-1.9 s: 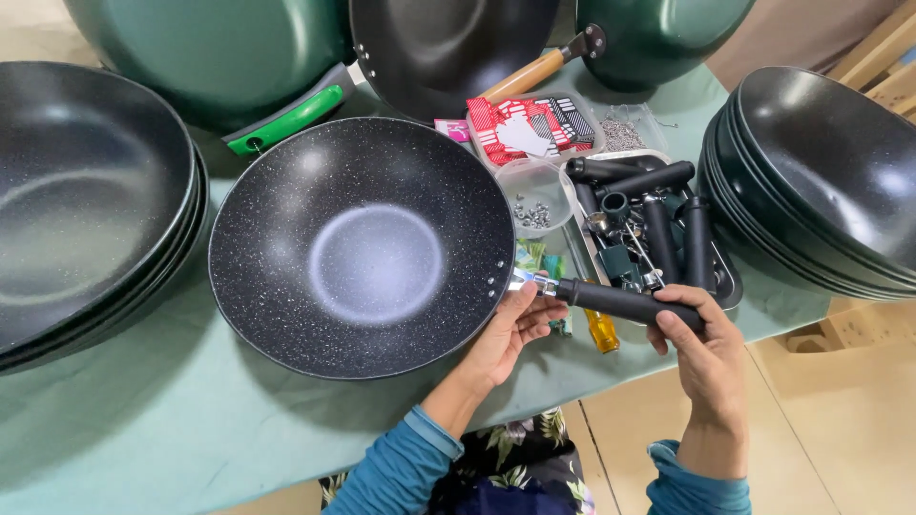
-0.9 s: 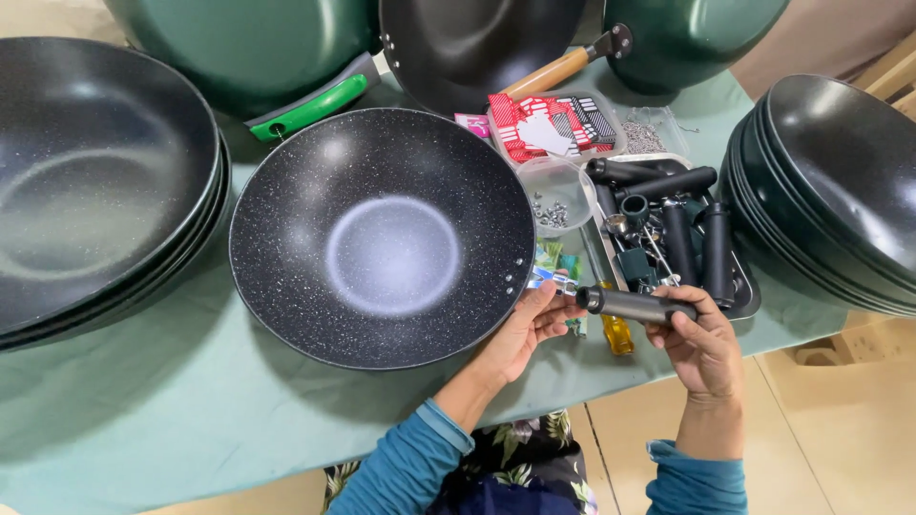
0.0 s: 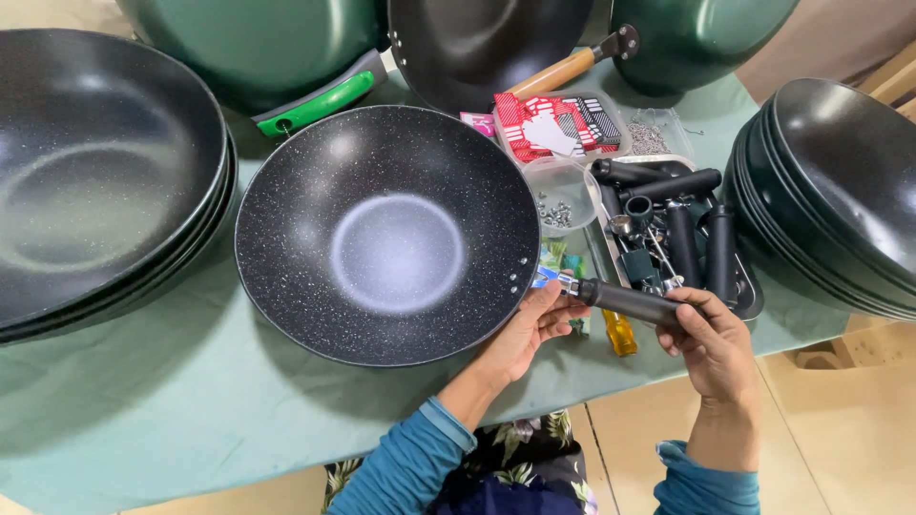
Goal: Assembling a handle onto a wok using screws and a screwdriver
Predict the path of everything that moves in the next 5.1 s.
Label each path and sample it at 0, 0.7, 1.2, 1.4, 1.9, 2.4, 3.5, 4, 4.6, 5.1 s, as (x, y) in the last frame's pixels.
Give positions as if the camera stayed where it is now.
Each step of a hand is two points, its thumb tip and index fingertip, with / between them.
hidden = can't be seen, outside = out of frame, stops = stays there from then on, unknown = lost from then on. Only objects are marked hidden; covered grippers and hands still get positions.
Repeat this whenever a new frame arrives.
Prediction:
black handle grip: (633, 303) (634, 297) (650, 288) (645, 288) (635, 282) (635, 282) (635, 282) (635, 282) (631, 292) (632, 293)
green end cap with long eye bolt: (640, 266) (640, 266) (640, 266) (640, 266) (643, 261) (710, 260) (715, 298) (800, 355) (768, 351) (706, 310)
left hand: (559, 289)/(569, 292) (558, 285)/(572, 297) (629, 298)/(628, 291) (629, 319)/(633, 297) (641, 373)/(654, 373) (640, 225)/(651, 213) (626, 227)/(651, 220) (675, 353)/(687, 338) (576, 291)/(574, 267) (563, 282)/(568, 259)
right hand: (683, 309)/(672, 298) (663, 304)/(657, 286) (718, 282)/(680, 266) (696, 270)/(692, 253) (637, 268)/(645, 236) (707, 264)/(703, 239) (750, 320)/(747, 296) (860, 367)/(835, 365) (833, 355)/(808, 360) (754, 303)/(736, 303)

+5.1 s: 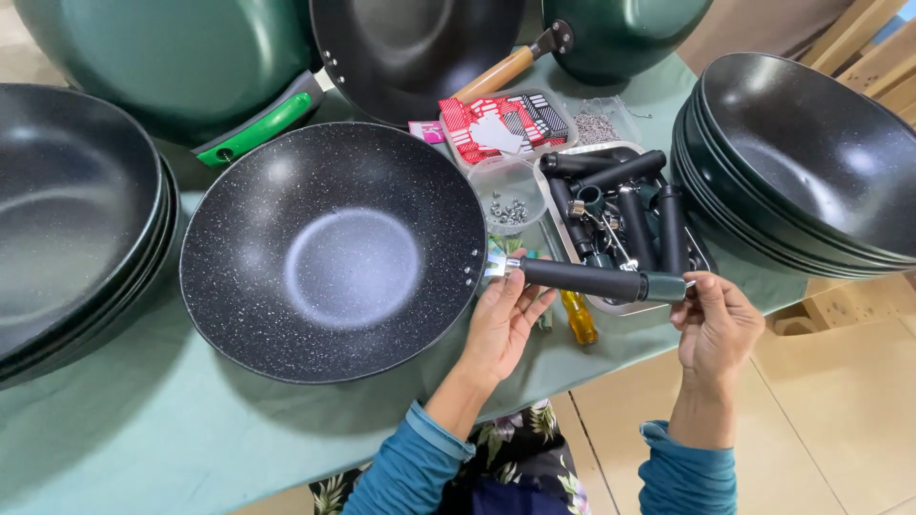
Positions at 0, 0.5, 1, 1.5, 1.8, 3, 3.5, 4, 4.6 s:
left hand: (518, 275)/(525, 252) (518, 274)/(528, 254) (519, 274)/(529, 253) (517, 274)/(530, 255) (516, 273)/(528, 255) (524, 278)/(533, 254) (620, 290)/(627, 262) stops
right hand: (706, 275)/(690, 278) (705, 277)/(692, 277) (707, 277)/(692, 277) (716, 288)/(700, 281) (701, 283)/(689, 275) (706, 280)/(684, 272) (701, 282)/(678, 273) (705, 289)/(694, 279) (689, 291)/(687, 273)

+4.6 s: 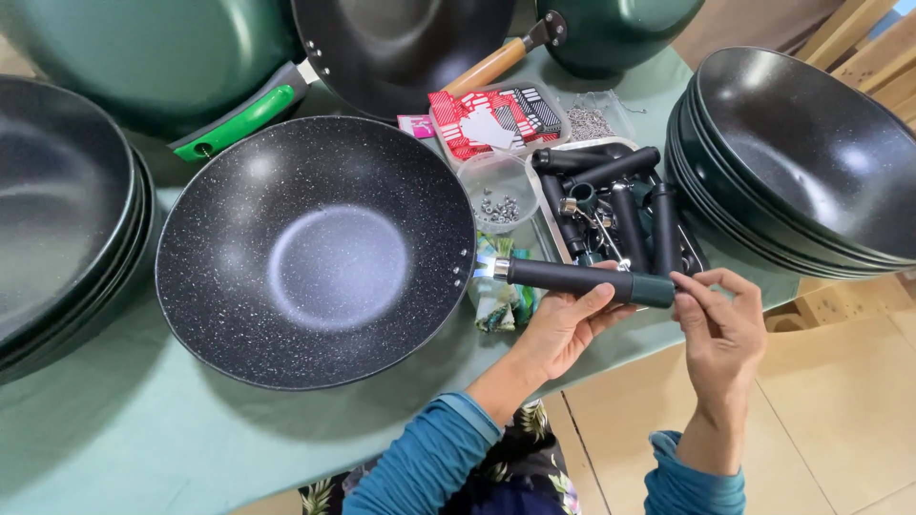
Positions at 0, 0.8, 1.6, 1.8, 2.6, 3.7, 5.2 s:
right hand: (683, 296)/(681, 276) (679, 308)/(689, 281) (679, 293)/(667, 301) (671, 276)/(673, 314) (675, 281)/(678, 279) (673, 271)/(675, 271) (663, 306)/(676, 270)

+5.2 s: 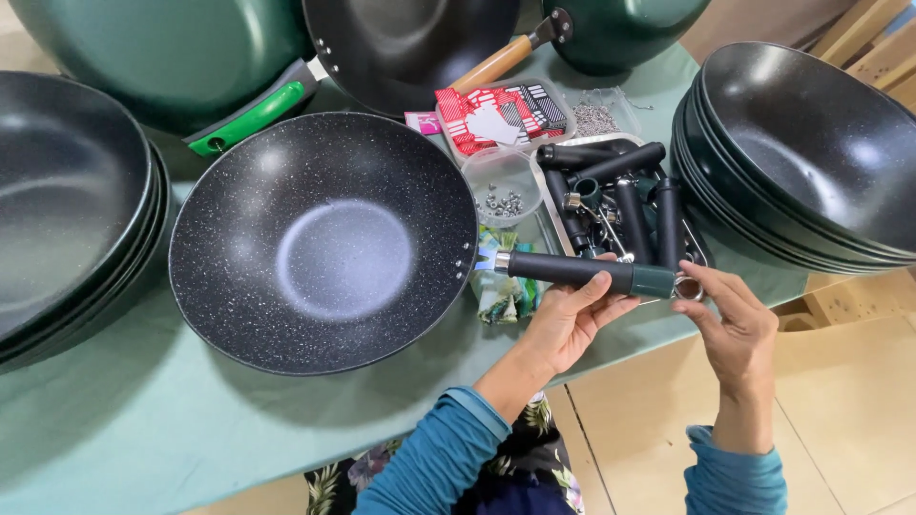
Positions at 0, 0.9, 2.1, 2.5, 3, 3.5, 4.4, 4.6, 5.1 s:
right hand: (673, 303)/(686, 267) (686, 286)/(679, 300) (678, 268)/(687, 307) (679, 270)/(674, 262) (676, 296)/(671, 275) (671, 268)/(665, 301) (675, 298)/(670, 270) (677, 292)/(667, 273) (669, 274)/(685, 306)

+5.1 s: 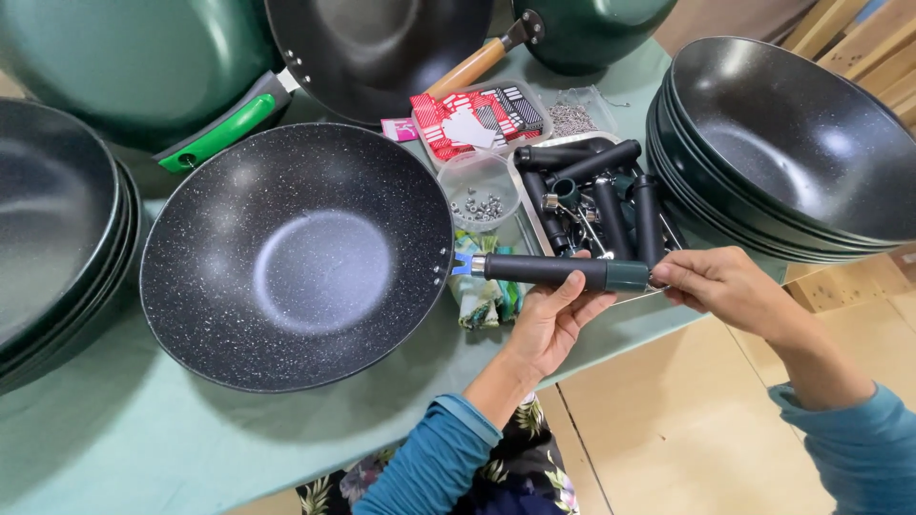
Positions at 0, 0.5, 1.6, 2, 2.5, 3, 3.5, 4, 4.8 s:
left hand: (579, 276)/(586, 259) (579, 275)/(586, 259) (576, 276)/(584, 259) (576, 274)/(586, 260) (577, 275)/(587, 260) (529, 260)/(550, 251) (525, 261)/(549, 253) (524, 260)/(547, 252) (564, 256)/(577, 248)
right hand: (655, 270)/(672, 301) (649, 265)/(660, 296) (647, 297)/(647, 269) (649, 276)/(674, 304) (646, 258)/(649, 299) (659, 298)/(656, 262) (662, 283)/(652, 275) (647, 266)/(648, 296) (646, 301)/(645, 256)

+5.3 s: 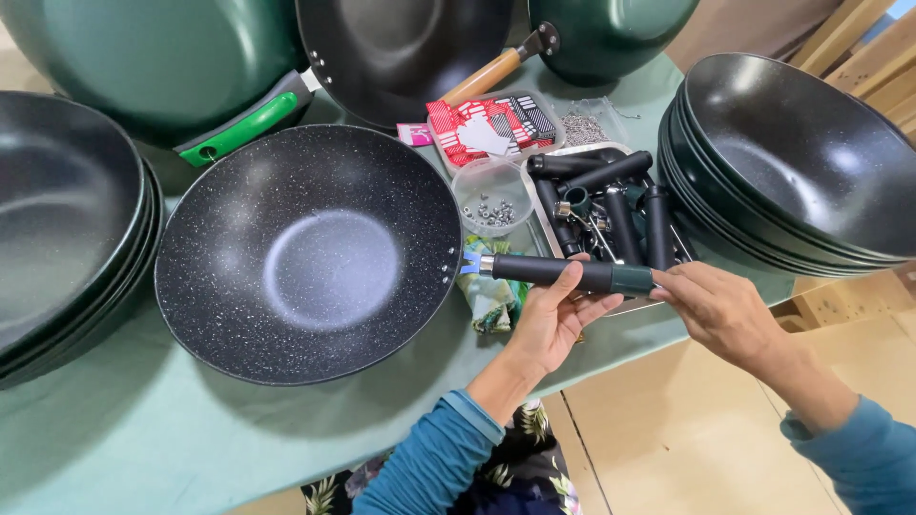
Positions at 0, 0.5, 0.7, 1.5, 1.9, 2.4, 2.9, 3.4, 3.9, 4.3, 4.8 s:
right hand: (657, 296)/(658, 277) (646, 270)/(647, 301) (649, 273)/(641, 276) (658, 286)/(656, 295) (645, 273)/(671, 300) (647, 269)/(670, 297) (630, 293)/(625, 261) (629, 282)/(619, 257) (653, 302)/(653, 277) (651, 300)/(651, 283) (655, 289)/(649, 287)

